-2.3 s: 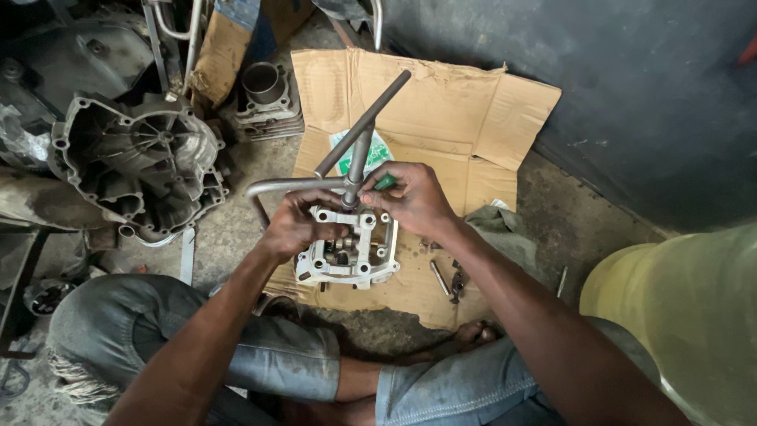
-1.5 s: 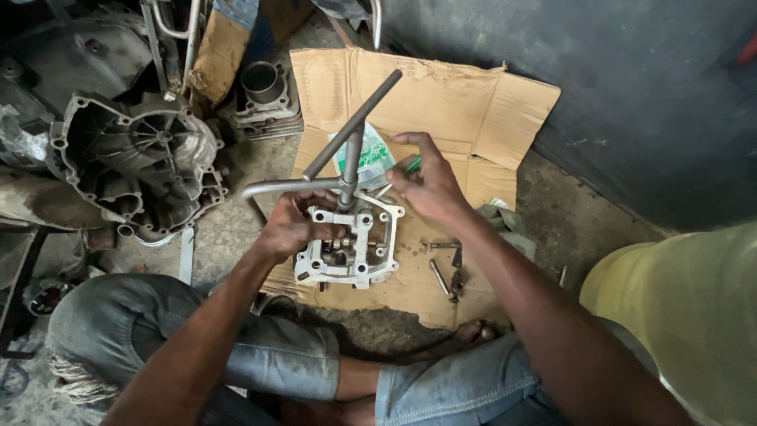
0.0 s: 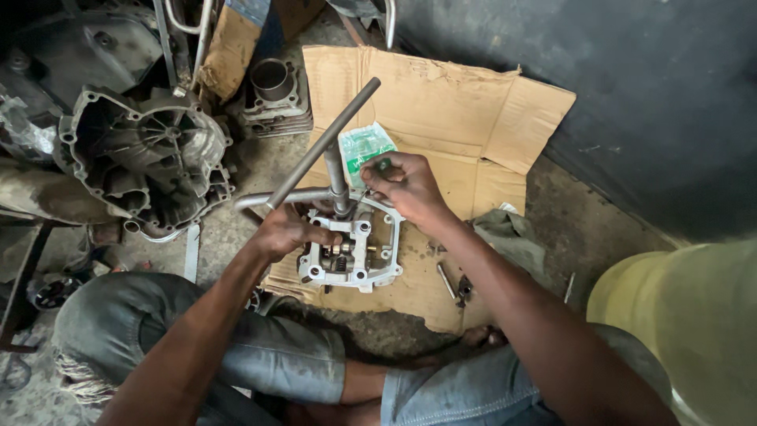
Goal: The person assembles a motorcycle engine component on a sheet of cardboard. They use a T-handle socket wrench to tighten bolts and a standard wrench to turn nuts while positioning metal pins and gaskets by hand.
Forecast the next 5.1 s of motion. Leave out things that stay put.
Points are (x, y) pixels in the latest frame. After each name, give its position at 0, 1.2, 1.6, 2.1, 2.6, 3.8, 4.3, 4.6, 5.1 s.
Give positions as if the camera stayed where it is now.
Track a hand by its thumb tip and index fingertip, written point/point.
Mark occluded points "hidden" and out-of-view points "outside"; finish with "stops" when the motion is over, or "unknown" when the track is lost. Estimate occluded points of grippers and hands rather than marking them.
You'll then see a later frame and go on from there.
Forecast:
T-handle steel valve spring compressor clamp: (338, 192) (349, 187) (349, 187) (354, 186) (357, 186) (363, 186) (365, 184) (373, 181) (368, 177)
small green-handled screwdriver: (382, 172) (387, 176) (388, 176) (389, 176) (394, 177) (402, 206) (420, 165) (426, 141) (440, 73)
left hand: (333, 240)/(327, 217) (334, 232)/(326, 206) (339, 234)/(335, 209) (339, 234)/(342, 211) (345, 235)/(350, 210) (346, 240)/(345, 209) (347, 235)/(352, 208) (361, 237)/(365, 208) (370, 208)/(356, 212)
right hand: (365, 176)/(364, 173) (373, 182)/(368, 174) (371, 182)/(368, 174) (372, 184)/(368, 176) (377, 183)/(373, 175) (390, 213)/(379, 207) (404, 166)/(389, 152) (396, 159)/(428, 98) (395, 126)/(404, 95)

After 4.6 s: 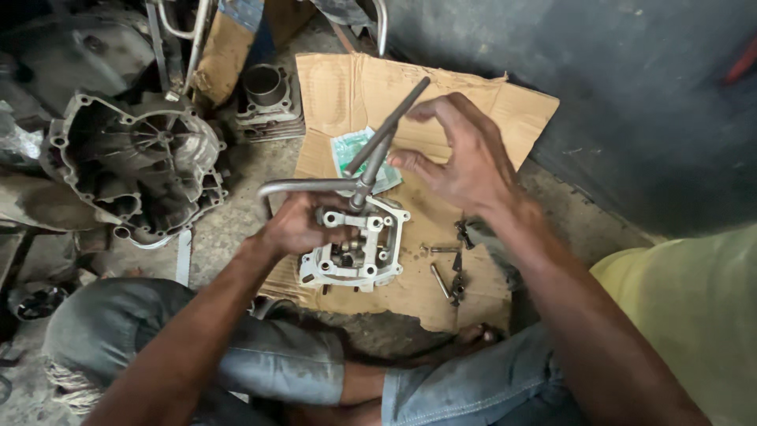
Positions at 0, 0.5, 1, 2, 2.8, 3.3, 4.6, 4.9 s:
small green-handled screwdriver: (415, 144) (429, 81) hidden hidden hidden (420, 100) hidden hidden
left hand: (355, 239)/(358, 211) (363, 210)/(348, 215) (363, 211)/(347, 213) (368, 208)/(344, 220) (364, 209)/(343, 217) (348, 203)/(347, 208) (353, 198)/(346, 208) (357, 200)/(350, 208)
right hand: (389, 162)/(417, 104) (388, 130)/(396, 101) (390, 102)/(435, 122) (394, 105)/(437, 127) (402, 129)/(414, 108) (367, 97)/(412, 114) (373, 85)/(417, 108) (379, 82)/(423, 109)

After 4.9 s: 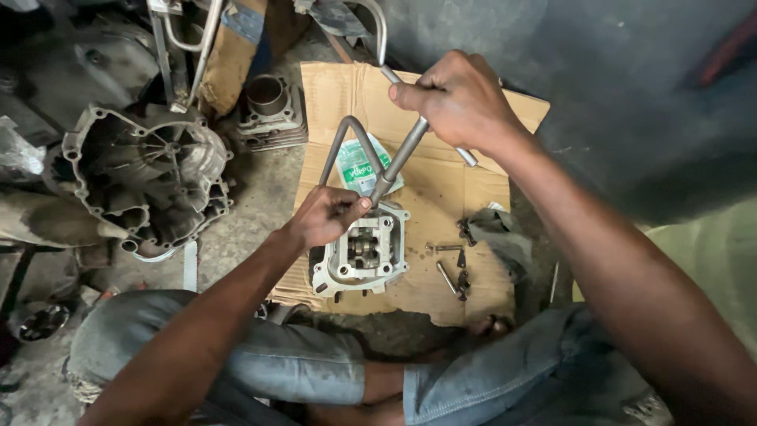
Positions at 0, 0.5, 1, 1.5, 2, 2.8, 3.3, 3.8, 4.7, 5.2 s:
T-handle steel valve spring compressor clamp: (384, 180) (380, 186) (380, 191) (380, 194) (383, 193) (385, 183) (382, 184) (382, 182) (381, 189) (364, 196)
left hand: (369, 205)/(362, 213) (359, 211)/(354, 220) (352, 212)/(355, 222) (351, 210)/(356, 222) (367, 218)/(368, 222) (370, 212)/(362, 215) (375, 213)/(358, 218) (373, 211)/(360, 218) (373, 246)/(361, 224) (357, 253)/(358, 225)
right hand: (395, 92)/(436, 115) (388, 100)/(424, 126) (381, 107)/(422, 133) (379, 111)/(420, 138) (383, 112)/(418, 140) (396, 97)/(431, 116) (416, 96)/(430, 84) (432, 124)/(438, 111) (408, 145)/(423, 128) (382, 149)/(389, 127)

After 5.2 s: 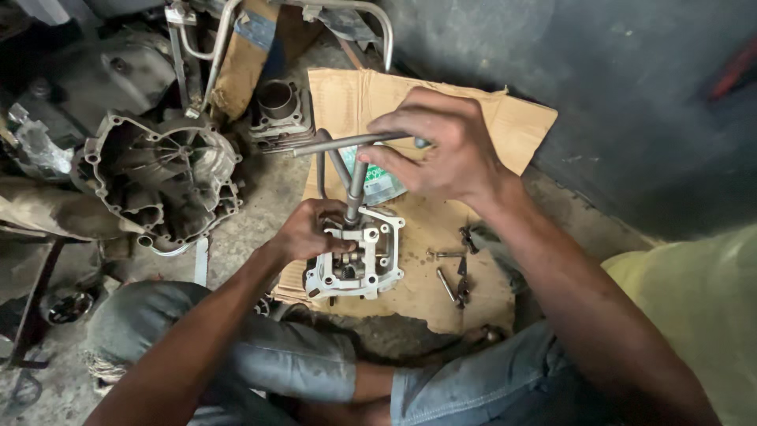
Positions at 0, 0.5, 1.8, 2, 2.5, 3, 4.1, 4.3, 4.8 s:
T-handle steel valve spring compressor clamp: (355, 196) (334, 203) (361, 189) (367, 190) (369, 194) (374, 184) (359, 195) (371, 182) (364, 184)
small green-handled screwdriver: (421, 142) (427, 178) (398, 201) stops
left hand: (351, 250)/(354, 223) (343, 255)/(349, 225) (353, 239)/(359, 218) (351, 240)/(357, 216) (355, 237)/(361, 206) (358, 232)/(358, 199) (350, 237)/(364, 201) (353, 229)/(357, 198) (352, 230)/(356, 206)
right hand: (366, 153)/(374, 131) (427, 184)/(412, 174) (352, 143)/(365, 128) (379, 144)/(415, 92) (388, 170)/(373, 170) (410, 149)/(412, 128) (343, 152)/(358, 154) (395, 141)/(403, 110) (373, 113)/(357, 110)

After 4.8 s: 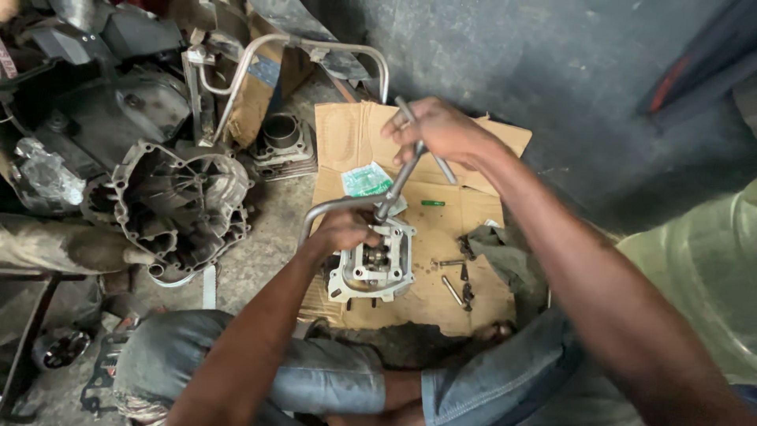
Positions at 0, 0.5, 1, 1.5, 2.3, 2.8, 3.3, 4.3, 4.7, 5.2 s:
T-handle steel valve spring compressor clamp: (390, 198) (387, 205) (396, 197) (399, 192) (400, 193) (398, 195) (399, 194) (398, 187) stops
left hand: (376, 242)/(376, 222) (374, 247)/(380, 225) (378, 241)/(378, 216) (380, 239)/(378, 216) (392, 223)/(389, 213) (393, 223)/(392, 210) (393, 222)/(386, 210) (393, 214)/(388, 202) (392, 214)/(390, 204) (392, 212)/(386, 194)
right hand: (406, 133)/(391, 131) (391, 155)/(404, 152) (407, 122)/(400, 132) (456, 137)/(438, 122) (478, 137)/(453, 123) (429, 149)/(416, 118) (420, 112)/(411, 125) (423, 128)/(418, 109) (455, 96)/(429, 107) (446, 115)/(441, 90)

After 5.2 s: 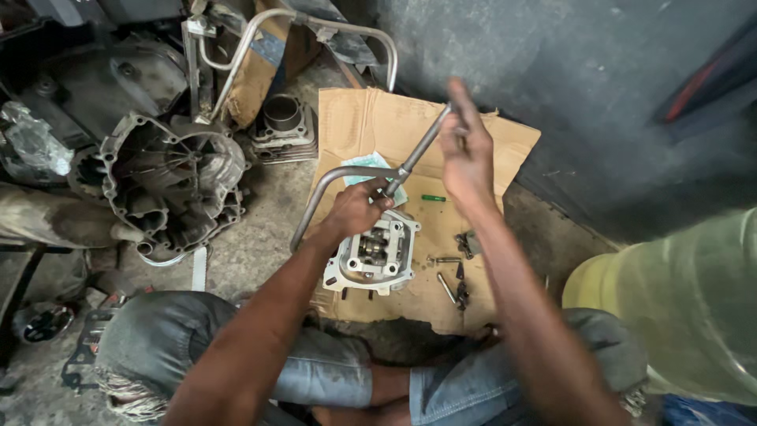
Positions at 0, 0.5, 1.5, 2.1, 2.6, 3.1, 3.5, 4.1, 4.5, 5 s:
T-handle steel valve spring compressor clamp: (401, 174) (397, 175) (323, 117) (319, 142) (330, 138) stops
silver aluminium cylinder head: (371, 252) (371, 252) (399, 242) (396, 221) (396, 216) (396, 216) (403, 217) (393, 225) stops
silver open-ended wrench: hidden hidden hidden hidden outside outside outside (541, 280) (461, 161) (441, 170)
left hand: (391, 203)/(386, 184) (388, 203)/(388, 187) (335, 147)/(334, 149) (327, 163)/(311, 164) (344, 170)/(322, 167) (386, 174)/(352, 161) (415, 233)/(382, 183) (385, 235)/(388, 181) (423, 200)/(408, 141) (419, 160)/(421, 170)
right hand: (456, 106)/(452, 78) (462, 109)/(435, 110) (411, 232)/(415, 203) (417, 203)/(440, 192) (519, 277)/(528, 275) (568, 394)/(560, 361) (515, 411)/(529, 399) (550, 262)/(551, 256) (497, 174)/(483, 163) (488, 230)/(494, 202)

